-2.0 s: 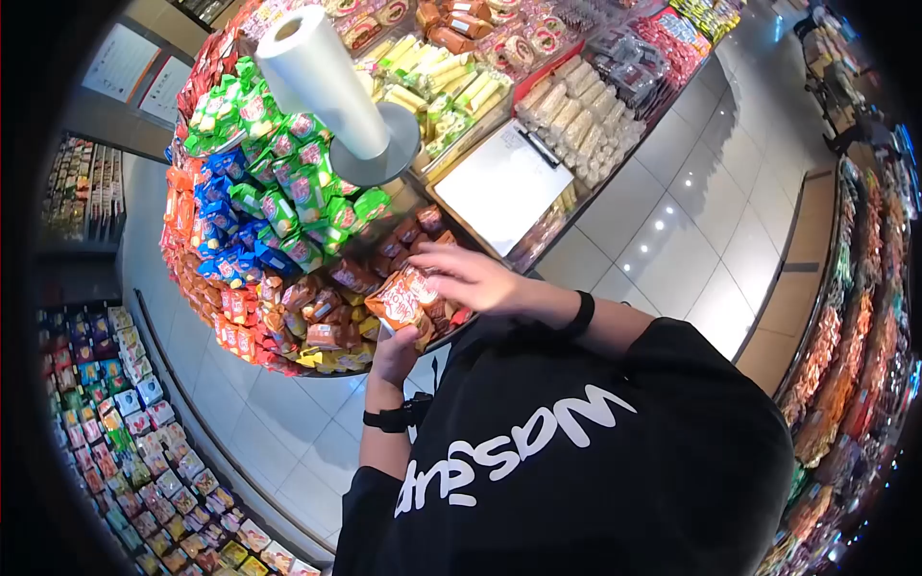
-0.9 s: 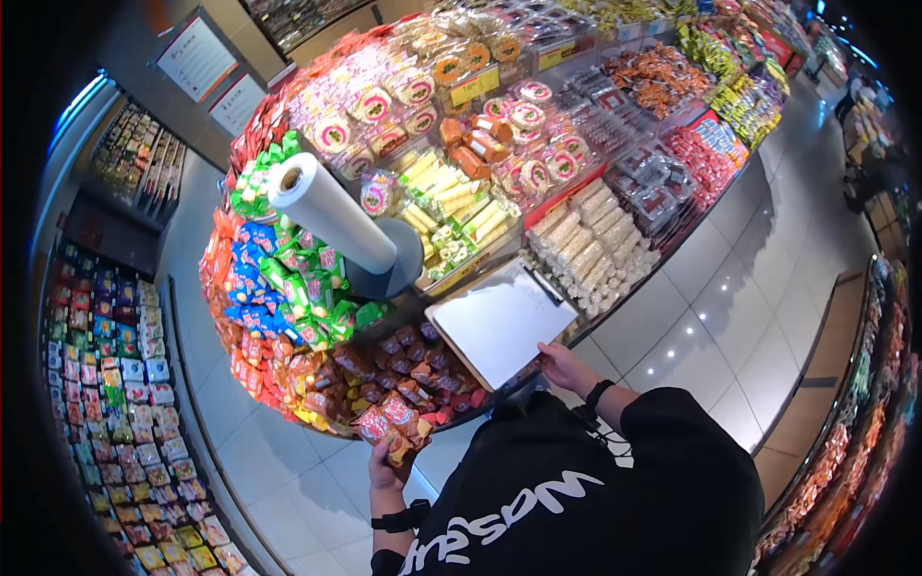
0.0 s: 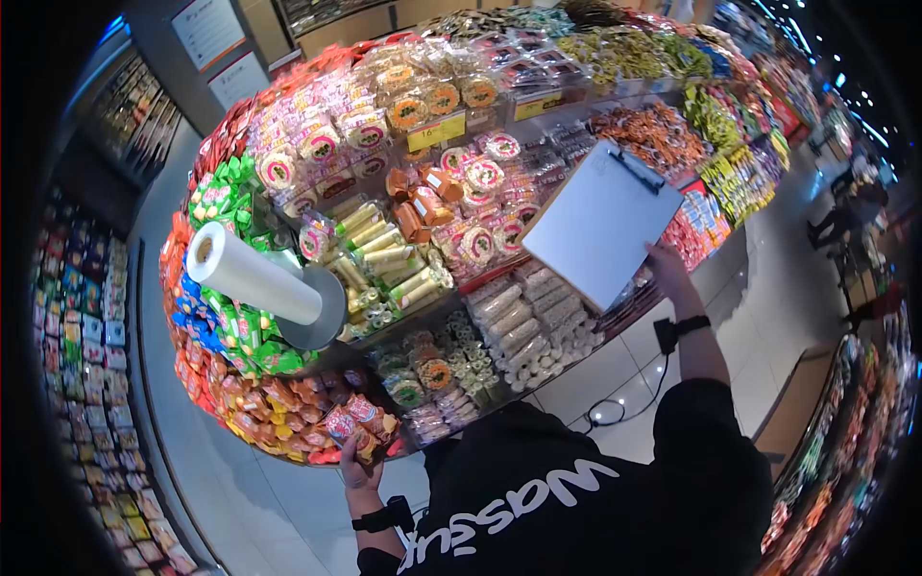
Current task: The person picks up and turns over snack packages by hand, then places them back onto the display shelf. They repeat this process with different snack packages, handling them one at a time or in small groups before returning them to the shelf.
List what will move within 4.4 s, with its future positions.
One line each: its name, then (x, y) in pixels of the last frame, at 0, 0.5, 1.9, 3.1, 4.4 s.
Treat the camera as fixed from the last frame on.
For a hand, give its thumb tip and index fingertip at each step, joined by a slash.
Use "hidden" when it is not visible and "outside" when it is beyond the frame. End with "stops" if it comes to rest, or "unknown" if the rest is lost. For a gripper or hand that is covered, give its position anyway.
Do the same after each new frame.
clipboard with white paper: (602, 223) (583, 180) (581, 190) stops
brown snack packet: (344, 428) (397, 456) (403, 446) (300, 482) (413, 492)
brown snack packet: (370, 416) (423, 435) (429, 427) (325, 475) (466, 461)
left hand: (348, 439)/(361, 414) (408, 466)/(403, 436) (407, 463)/(413, 419) (287, 486)/(298, 464) (414, 517)/(400, 469)
right hand: (647, 245)/(637, 239) (623, 170)/(616, 173) (503, 393)/(488, 376) (344, 471)/(326, 461) (464, 426)/(432, 454)

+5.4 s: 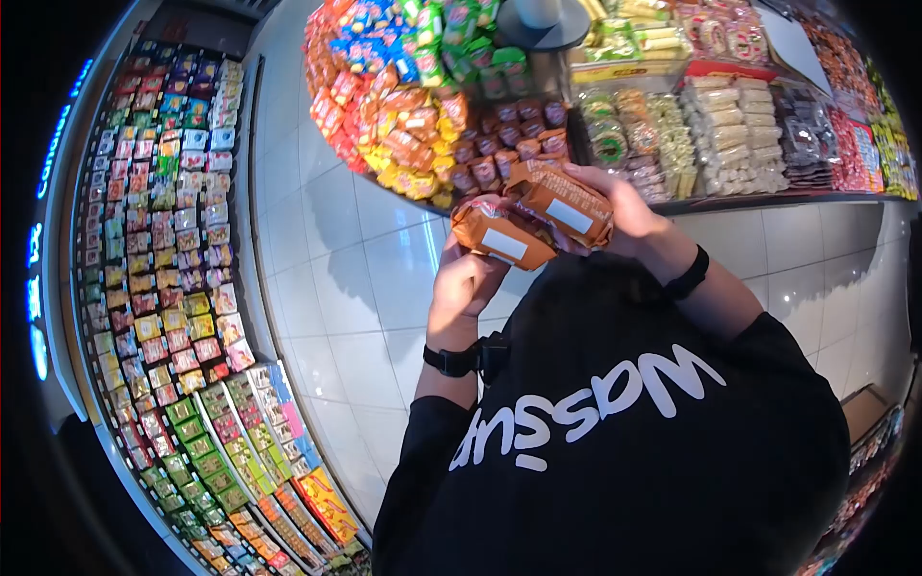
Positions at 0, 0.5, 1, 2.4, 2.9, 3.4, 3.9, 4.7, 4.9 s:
brown snack packet: (501, 239) (467, 242) (497, 212) outside hidden hidden hidden hidden hidden
brown snack packet: (562, 203) (604, 189) (646, 169) stops
brown snack packet: hidden hidden hidden hidden (454, 108) (455, 107) (408, 117) (319, 110) (338, 109)
brown snack packet: hidden hidden hidden hidden hidden hidden hidden (551, 135) (543, 112)
left hand: (488, 272)/(494, 197) (450, 266)/(472, 214) (482, 235)/(497, 189) (521, 167)/(522, 147) (490, 176)/(470, 170) (471, 112)/(445, 106) (386, 122)/(416, 101) (286, 96)/(332, 91) (296, 106)/(340, 84)
right hand: (571, 163)/(530, 192) (612, 180)/(596, 184) (648, 166)/(643, 175) outside (693, 20)/(685, 11) (581, 118)/(587, 108) (535, 165)/(549, 123) (548, 147)/(558, 123) (539, 125)/(552, 102)

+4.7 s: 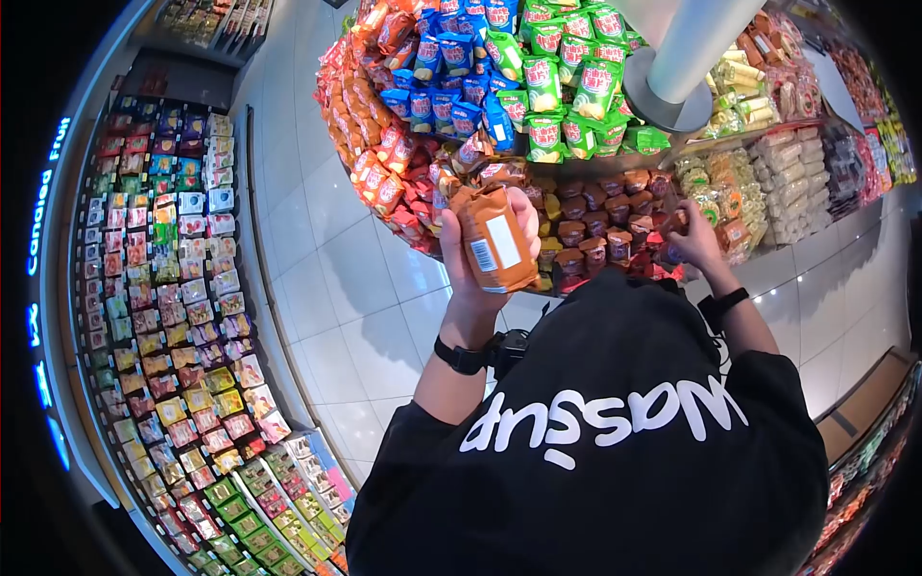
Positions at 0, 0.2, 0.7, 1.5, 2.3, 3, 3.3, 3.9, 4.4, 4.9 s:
brown snack packet: (494, 239) (522, 238) (570, 244) (656, 226) (744, 37) stops
brown snack packet: (673, 219) (691, 211) (707, 222) (776, 227) (857, 233) (838, 205) (828, 196) (828, 198) (843, 206) (779, 186)
brown snack packet: hidden (684, 247) (695, 282) (774, 282) (855, 269) (849, 244) (854, 229) (852, 226) (854, 261) (855, 207)
left hand: (428, 211)/(516, 211) (471, 241)/(510, 192) (561, 288)/(548, 214) (673, 243)/(654, 213) (834, 172)/(823, 151) (839, 217)/(825, 193) (825, 199)/(822, 196) (830, 189)/(827, 175) (858, 233)/(832, 179) (791, 202)/(771, 165)
right hand: (671, 232)/(679, 205) (689, 226)/(699, 199) (714, 247)/(725, 195) (787, 251)/(789, 189) (864, 249)/(866, 215) (855, 229)/(849, 167) (867, 232)/(854, 184) (863, 236)/(849, 191) (863, 261)/(845, 222) (861, 230)/(858, 184)

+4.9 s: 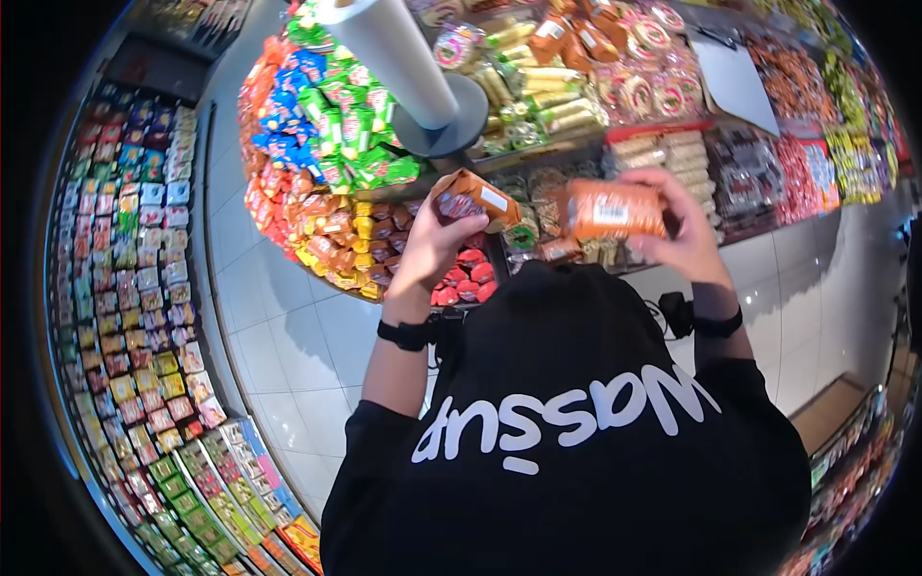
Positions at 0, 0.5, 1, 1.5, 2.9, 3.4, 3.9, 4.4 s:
brown snack packet: (477, 202) (566, 223) hidden hidden (599, 254) stops
brown snack packet: (614, 212) (671, 218) (660, 222) (591, 209) (455, 231) (461, 234) (455, 235) (451, 236)
left hand: (485, 218)/(474, 179) (575, 239)/(560, 208) (597, 235)/(602, 201) (560, 250)/(555, 170) (429, 178)/(504, 166) (436, 178)/(511, 171) (430, 181)/(503, 175) (421, 186)/(498, 179)
right hand: (631, 243)/(626, 178) (677, 246)/(691, 200) (667, 250)/(681, 203) (608, 244)/(619, 184) (815, 467)/(882, 385) (808, 461)/(875, 404) (796, 450)/(867, 415) (773, 445)/(848, 438)

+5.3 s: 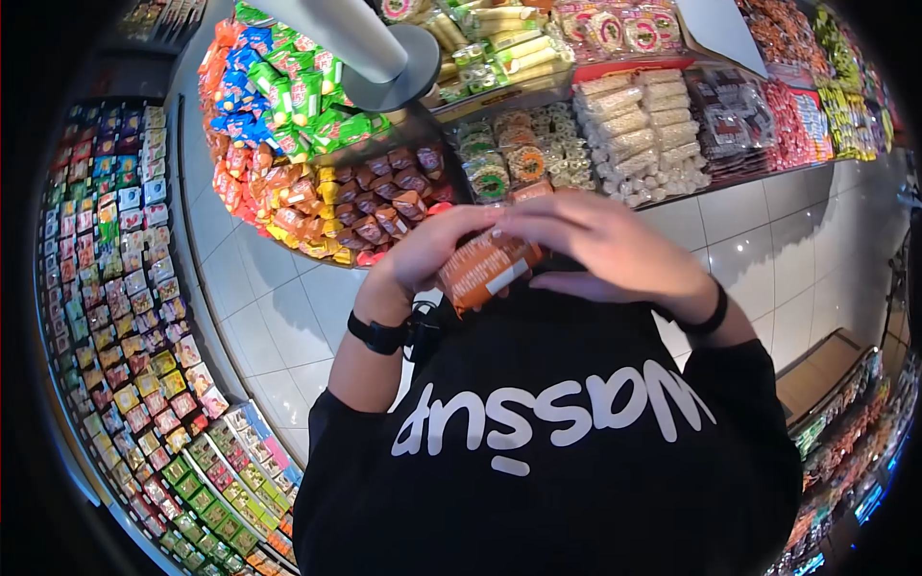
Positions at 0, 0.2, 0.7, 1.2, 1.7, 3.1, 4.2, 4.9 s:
brown snack packet: (490, 268) (510, 278) (580, 169) stops
brown snack packet: hidden hidden hidden hidden hidden (281, 235) (534, 191) (339, 250)
brown snack packet: hidden hidden hidden hidden hidden (295, 281) (587, 247) (405, 287)
left hand: (492, 207)/(525, 237) (503, 214)/(538, 251) (419, 239)/(454, 247) (308, 272)/(336, 268) (272, 289)/(296, 285) (253, 246)/(293, 221) (519, 221)/(523, 168) (307, 274)/(336, 216)
right hand: (543, 276)/(509, 227) (550, 288)/(526, 239) (585, 179)/(594, 170) (437, 199)/(441, 181) (378, 233)/(385, 208) (328, 284)/(285, 280) (616, 292)/(608, 298) (417, 322)/(421, 227)

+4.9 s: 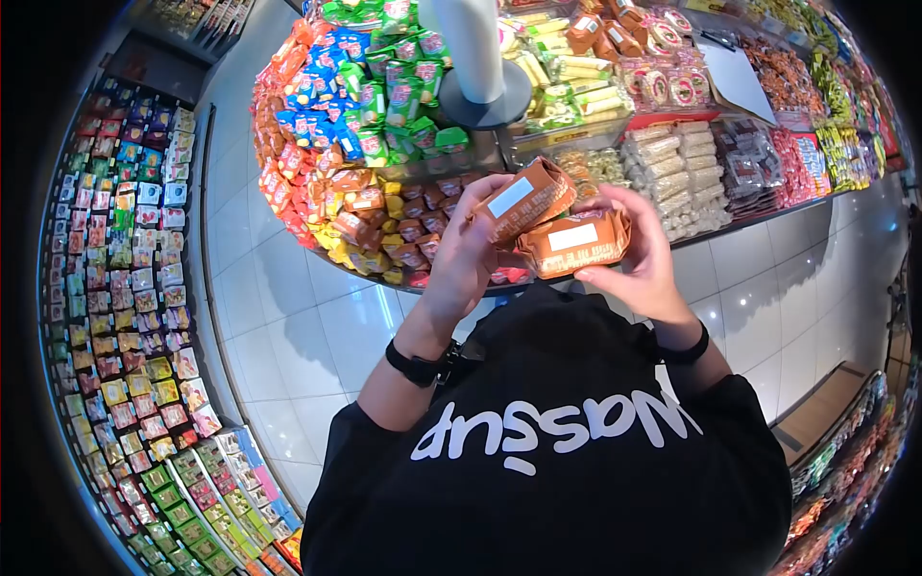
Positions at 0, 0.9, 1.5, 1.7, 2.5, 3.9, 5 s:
brown snack packet: (521, 200) (446, 248) (447, 244) (477, 230) (590, 189) (594, 173) (594, 173)
brown snack packet: (575, 242) (415, 285) (420, 283) (448, 268) (571, 215) hidden hidden
brown snack packet: hidden hidden hidden hidden hidden (471, 202) (455, 238)
left hand: (492, 213)/(508, 177) (416, 307)/(439, 259) (421, 306)/(435, 246) (448, 290)/(461, 232) (582, 228)/(571, 204) (434, 265)/(415, 261) (416, 275)/(432, 276)
right hand: (579, 277)/(598, 191) (474, 251)/(457, 221) (479, 244)/(454, 218) (511, 228)/(483, 202) (596, 218)/(601, 177) (487, 211)/(483, 194) (464, 250)/(456, 225)

